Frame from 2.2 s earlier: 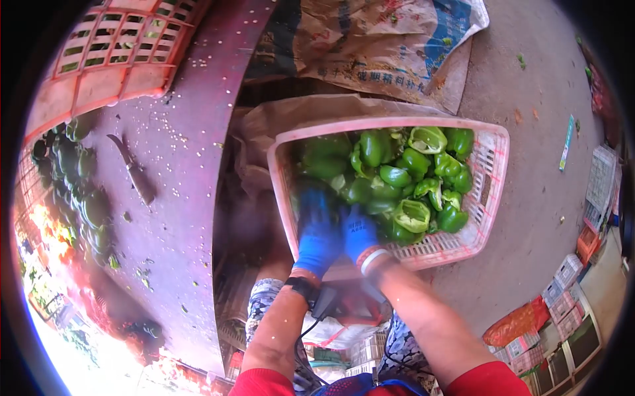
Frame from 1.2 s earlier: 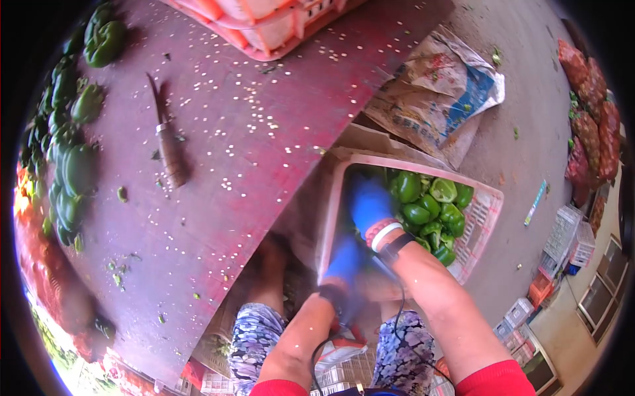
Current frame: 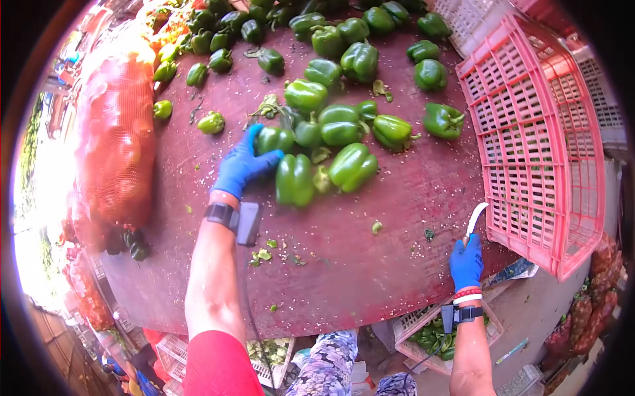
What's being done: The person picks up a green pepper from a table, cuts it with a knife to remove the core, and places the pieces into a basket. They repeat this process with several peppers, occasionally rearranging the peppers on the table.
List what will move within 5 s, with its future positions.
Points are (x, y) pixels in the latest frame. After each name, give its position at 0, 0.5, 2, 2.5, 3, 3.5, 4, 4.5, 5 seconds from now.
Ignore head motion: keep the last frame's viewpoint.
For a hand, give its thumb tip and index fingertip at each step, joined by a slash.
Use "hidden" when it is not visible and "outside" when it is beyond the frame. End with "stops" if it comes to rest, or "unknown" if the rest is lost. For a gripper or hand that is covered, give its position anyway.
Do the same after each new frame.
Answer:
round dark green pepper: (275, 141) (319, 270) (305, 269) stops
glossy green pepper: (295, 180) (346, 252) (354, 249) stops
small broken green pepper: (274, 224) (274, 224) (384, 209) (368, 260) (375, 278) (336, 283) (259, 351) (264, 338) (401, 298)
left hand: (281, 157)/(258, 127) (314, 244)/(295, 211) (346, 253)/(351, 250) (363, 269)/(366, 254) (384, 287)/(384, 275) (346, 285)/(345, 277) (254, 344)/(255, 344) (261, 314)/(275, 306) (403, 335)/(406, 305)
right hand: (459, 243)/(469, 240) (459, 239)/(465, 239) (381, 217)/(383, 192) (379, 270)/(367, 239) (390, 286)/(384, 270) (365, 286)/(357, 274) (323, 249)/(330, 245) (323, 237)/(325, 237) (426, 288)/(411, 286)

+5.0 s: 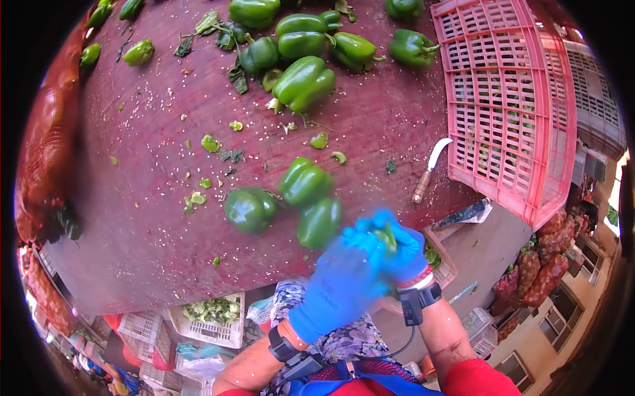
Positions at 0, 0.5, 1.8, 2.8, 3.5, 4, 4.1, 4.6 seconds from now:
light green pepper: (254, 10) (254, 10) (206, 145) (209, 166) stops
tapered yellow-green pepper: (353, 50) (353, 50) (361, 57) (368, 62) stops
wide lobed green pepper: (302, 37) (302, 37) (327, 79) hidden (337, 92) stops
large ribbed green pepper: outside outside (322, 24) (319, 10) stops
left hand: (376, 282)/(380, 246) (179, 105)/(158, 102) (162, 108)/(134, 108) (161, 108)/(133, 110) (165, 105)/(139, 107) (166, 106)/(139, 109) (165, 107)/(138, 109) (163, 112)/(138, 109)
right hand: (396, 226)/(378, 222) (425, 234)/(432, 223) (241, 138)/(220, 116) (205, 55)/(200, 45) (393, 131)/(387, 120) (427, 207)/(433, 192) (423, 117)/(434, 92) outside

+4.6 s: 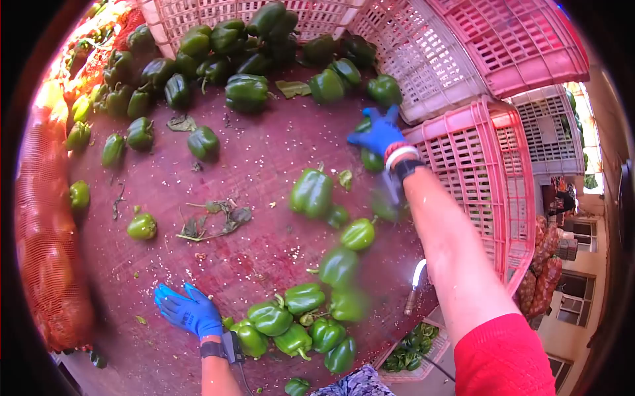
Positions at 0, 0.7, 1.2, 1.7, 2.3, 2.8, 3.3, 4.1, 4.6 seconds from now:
green pepper with straight stem: (203, 144) (203, 144) (203, 144) (203, 144) (161, 205) (158, 212) stops
squat dark green pepper: (373, 158) (340, 211) hidden hidden hidden hidden hidden hidden hidden
large dark green pepper: (247, 93) (247, 93) (247, 93) (246, 95) (276, 141) hidden hidden hidden hidden
light green pepper with curved stem: (195, 43) (195, 43) (154, 61) (205, 110) (213, 226) (281, 278) stops
right hand: (352, 145)/(366, 119) (286, 114)/(300, 100) (268, 119)/(268, 109) (211, 69)/(221, 53) (185, 93)/(196, 69) (210, 82)/(229, 64) (180, 128)/(192, 102) (279, 106)/(290, 85) (386, 185)/(391, 177)

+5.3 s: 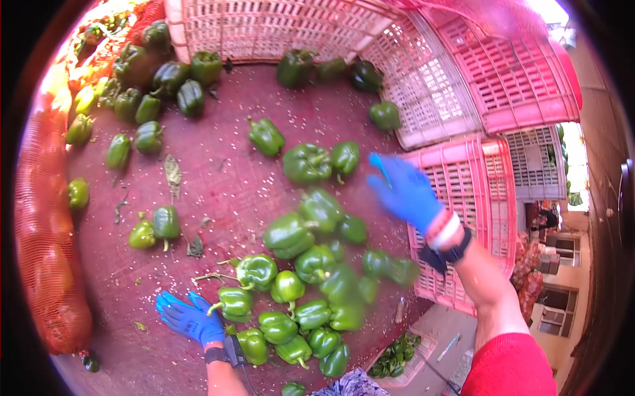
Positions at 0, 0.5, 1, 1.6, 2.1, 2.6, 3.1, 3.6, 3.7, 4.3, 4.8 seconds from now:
small yellow-green pepper: (142, 235) (142, 235) (142, 235) (142, 235) (152, 283) (209, 352) stops
green pepper with straight stem: (166, 223) (166, 223) (166, 223) (166, 223) (161, 262) (228, 342) stops
big dark lobed pepper: (296, 68) (302, 74) (232, 147) (238, 199) (238, 199) (241, 197) (271, 259) (292, 292) stops
large oblong green pepper: hidden hidden hidden (328, 225) (328, 225) (328, 225) (328, 225) (328, 225) (328, 225) (322, 221) (329, 271)
left hand: (188, 294)/(162, 292) (189, 296)/(159, 292) (191, 295)/(160, 294) (188, 349)/(164, 345) (198, 362)/(168, 357) (197, 360)/(169, 356) (196, 358)/(172, 355) stops
right hand: (373, 181)/(374, 162) (303, 69)/(321, 65) (241, 171)/(248, 126) (237, 360)/(205, 331) (165, 290)/(150, 267) (219, 215)/(211, 175) (269, 281)/(255, 256) (395, 307)/(413, 289) (394, 307)/(408, 292) (321, 233)/(329, 202) (342, 227)/(347, 193)

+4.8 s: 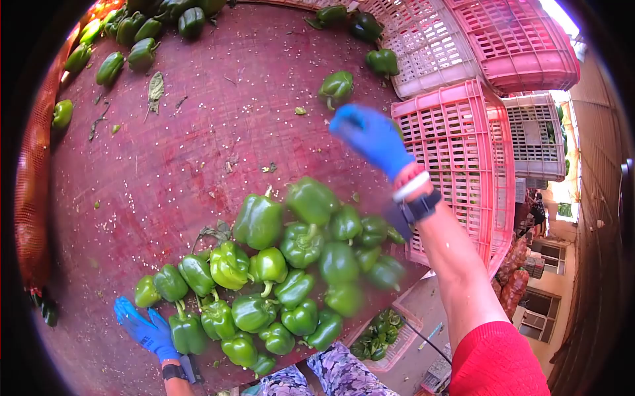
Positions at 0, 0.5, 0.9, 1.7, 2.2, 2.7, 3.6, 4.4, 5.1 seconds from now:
dark green pepper: (382, 61) (382, 61) (379, 61) (378, 73) (384, 150) (375, 192) (375, 182) hidden hidden
medium green pepper: (336, 86) (335, 177) (351, 179) (351, 179) (351, 179) (351, 179) hidden hidden hidden
left hand: (144, 308)/(122, 298) (144, 309)/(122, 298) (142, 311)/(121, 299) (142, 310)/(121, 299) (142, 309)/(122, 297) (150, 305)/(127, 297) (146, 300)/(129, 296) outside/(234, 393) (275, 365)/(270, 358)
right hand: (330, 134)/(338, 109) (330, 179)/(331, 153) (375, 84)/(390, 57) (370, 84)/(386, 69) (378, 164)/(389, 132) (358, 207)/(386, 181) (358, 203)/(389, 178) (399, 339)/(405, 322) outside/(308, 385)

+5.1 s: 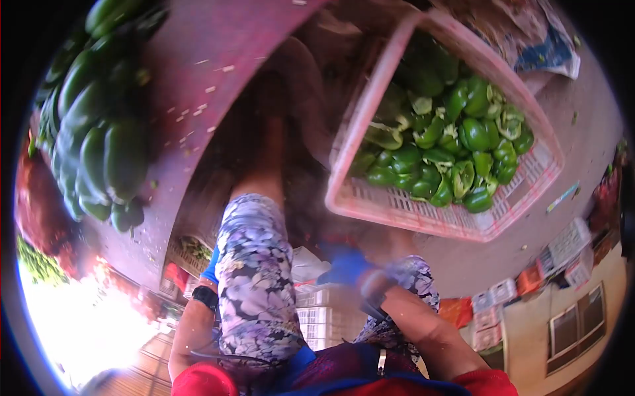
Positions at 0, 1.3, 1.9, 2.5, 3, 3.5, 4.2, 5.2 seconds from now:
pale pink basket of pepper pieces: (444, 134) (444, 134) (456, 172) (457, 166) (466, 162) stops
plump green pepper: hidden hidden hidden hidden (416, 297) (448, 277) (448, 283) (304, 312)
left hand: (256, 207)/(255, 196) (380, 197)/(359, 230) (448, 220)/(428, 214) (410, 220)/(400, 204) (386, 317)/(440, 285) (431, 276)/(458, 239) (442, 316)/(466, 257) (259, 340)/(341, 252)
right hand: (322, 275)/(325, 245) (316, 268)/(318, 255) (329, 274)/(328, 260) (391, 185)/(400, 172) (448, 304)/(429, 268) (414, 324)/(487, 268) (444, 320)/(498, 241) (546, 129)/(528, 96)

